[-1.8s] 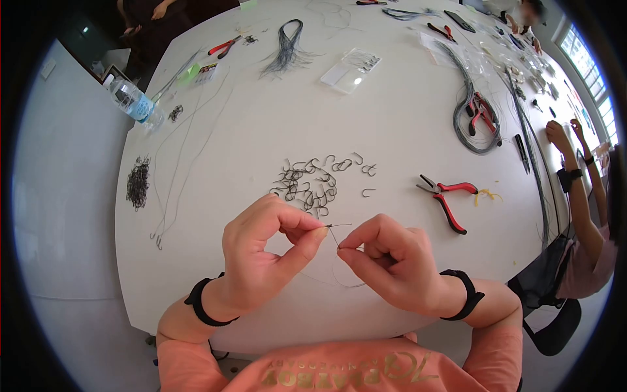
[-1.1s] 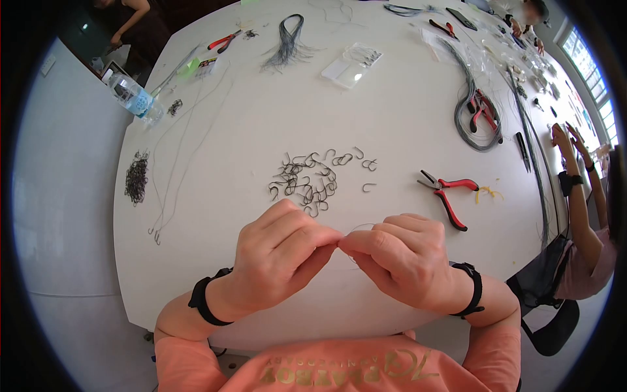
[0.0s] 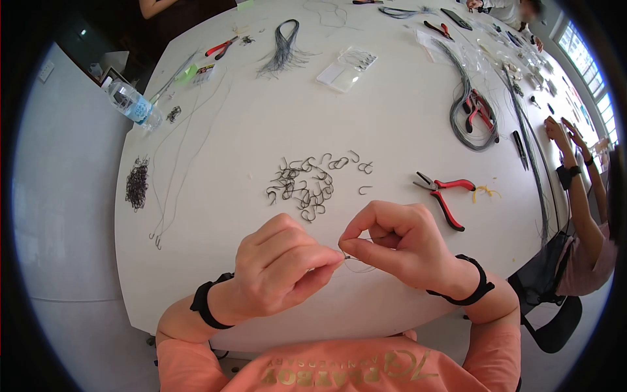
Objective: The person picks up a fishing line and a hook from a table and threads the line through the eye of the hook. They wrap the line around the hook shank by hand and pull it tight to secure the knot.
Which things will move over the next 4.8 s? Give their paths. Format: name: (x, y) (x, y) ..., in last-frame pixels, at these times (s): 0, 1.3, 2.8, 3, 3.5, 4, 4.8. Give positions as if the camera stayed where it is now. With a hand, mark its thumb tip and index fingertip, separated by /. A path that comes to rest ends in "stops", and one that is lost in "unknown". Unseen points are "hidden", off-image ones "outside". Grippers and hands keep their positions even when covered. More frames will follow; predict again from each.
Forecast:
small black fishing hook: (346, 257) (334, 233) (349, 254) (348, 254) (346, 256) (338, 244) (342, 247)
thin gray fishing line: (355, 267) (352, 230) (359, 259) (359, 259) (359, 262) (349, 228) (358, 223)
left hand: (331, 251)/(332, 254) (316, 236)/(321, 234) (328, 252)/(336, 254) (325, 252)/(333, 253) (328, 255)/(330, 256) (324, 244)/(322, 244) (330, 247)/(326, 248)
right hand: (349, 244)/(353, 243) (354, 252)/(352, 253) (361, 244)/(362, 239) (358, 239)/(362, 237) (356, 246)/(358, 243) (358, 253)/(351, 252) (356, 245)/(359, 243)

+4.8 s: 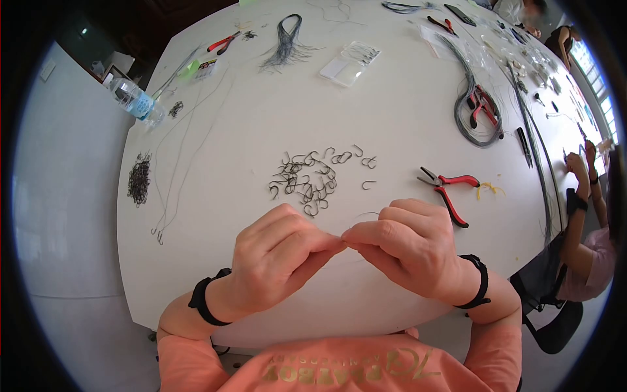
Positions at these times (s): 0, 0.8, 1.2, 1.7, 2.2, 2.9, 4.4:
small black fishing hook: (345, 242) (346, 245) (342, 241) (338, 230) (342, 238) (348, 244) (338, 233)
thin gray fishing line: (361, 218) (355, 268) (353, 262) (353, 222) (353, 221) (355, 246) (350, 220)
left hand: (332, 242)/(328, 243) (334, 248)/(327, 245) (335, 247)/(326, 240) (324, 231)/(324, 229) (328, 239)/(329, 236) (334, 246)/(328, 246) (324, 238)/(319, 235)
right hand: (358, 240)/(362, 238) (350, 241)/(354, 239) (348, 248)/(349, 240) (364, 246)/(349, 240) (368, 243)/(362, 242) (360, 235)/(362, 230) (358, 241)/(348, 238)

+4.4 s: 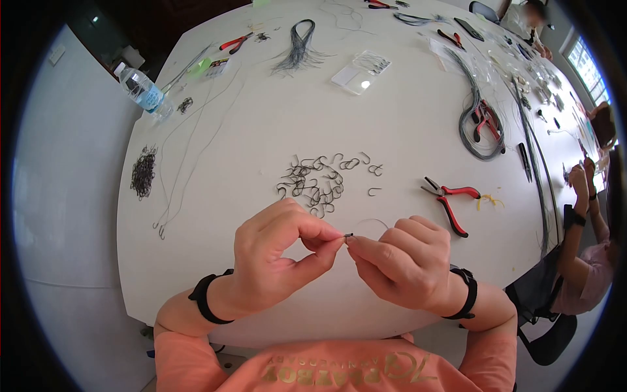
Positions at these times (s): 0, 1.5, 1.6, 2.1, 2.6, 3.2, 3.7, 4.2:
small black fishing hook: (348, 235) (356, 247) (353, 243) (350, 233) (353, 243) (360, 257) (349, 232) (345, 228)
thin gray fishing line: (360, 223) (355, 254) (358, 222) (359, 223) (357, 232) (360, 249) (350, 248) (342, 248)
left hand: (333, 240)/(330, 236) (341, 248)/(342, 245) (339, 246)/(336, 243) (331, 234)/(332, 234) (336, 243)/(342, 243) (345, 256)/(345, 253) (333, 235)/(339, 230) (328, 229)/(333, 225)
right hand: (366, 244)/(357, 241) (362, 247)/(361, 242) (362, 250)/(359, 245) (368, 248)/(361, 248) (373, 246)/(369, 243) (373, 237)/(374, 235) (367, 246)/(370, 247) (361, 250)/(363, 234)

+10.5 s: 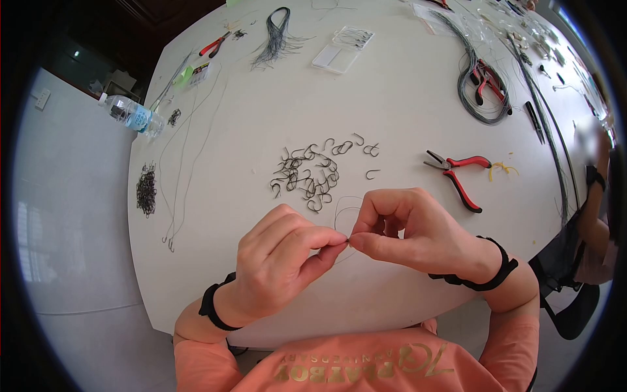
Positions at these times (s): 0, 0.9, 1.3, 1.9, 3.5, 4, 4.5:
small black fishing hook: (348, 240) (344, 234) (330, 226) (323, 220) (346, 239) stops
thin gray fishing line: (340, 221) (345, 242) (330, 260) (328, 259) (342, 255) stops
left hand: (330, 239)/(333, 238) (333, 237)/(327, 232) (322, 235)/(318, 226) (316, 223)/(313, 220) (328, 236)/(328, 237) stops
right hand: (357, 242)/(363, 244) (354, 234)/(344, 223) (343, 253)/(344, 252) (351, 273)/(359, 272) (355, 244)/(359, 245) stops

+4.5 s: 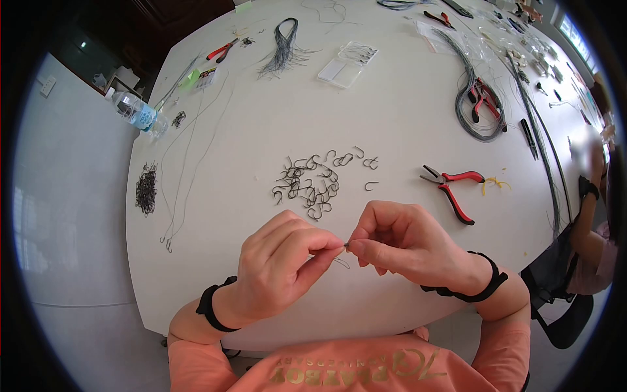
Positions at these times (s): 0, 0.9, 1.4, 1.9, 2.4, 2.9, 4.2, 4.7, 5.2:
small black fishing hook: (346, 245) (348, 248) (348, 248) (348, 249) (348, 250) (349, 250) (342, 239) (334, 230) (311, 220)
thin gray fishing line: (342, 261) (346, 259) (345, 260) (345, 260) (345, 261) (345, 261) (334, 258) (339, 263) (336, 244)
left hand: (330, 243)/(330, 242) (329, 244)/(334, 246) (331, 246)/(334, 246) (331, 246)/(336, 245) (333, 247)/(336, 246) (333, 248)/(337, 246) (330, 243)/(325, 238) (324, 231)/(317, 229) (302, 222)/(295, 219)
right hand: (354, 249)/(358, 253) (355, 250)/(360, 253) (352, 253)/(361, 253) (354, 252)/(363, 253) (355, 253)/(363, 254) (355, 253)/(363, 256) (362, 248)/(372, 239) (341, 266)/(335, 254) (361, 261)/(366, 258)

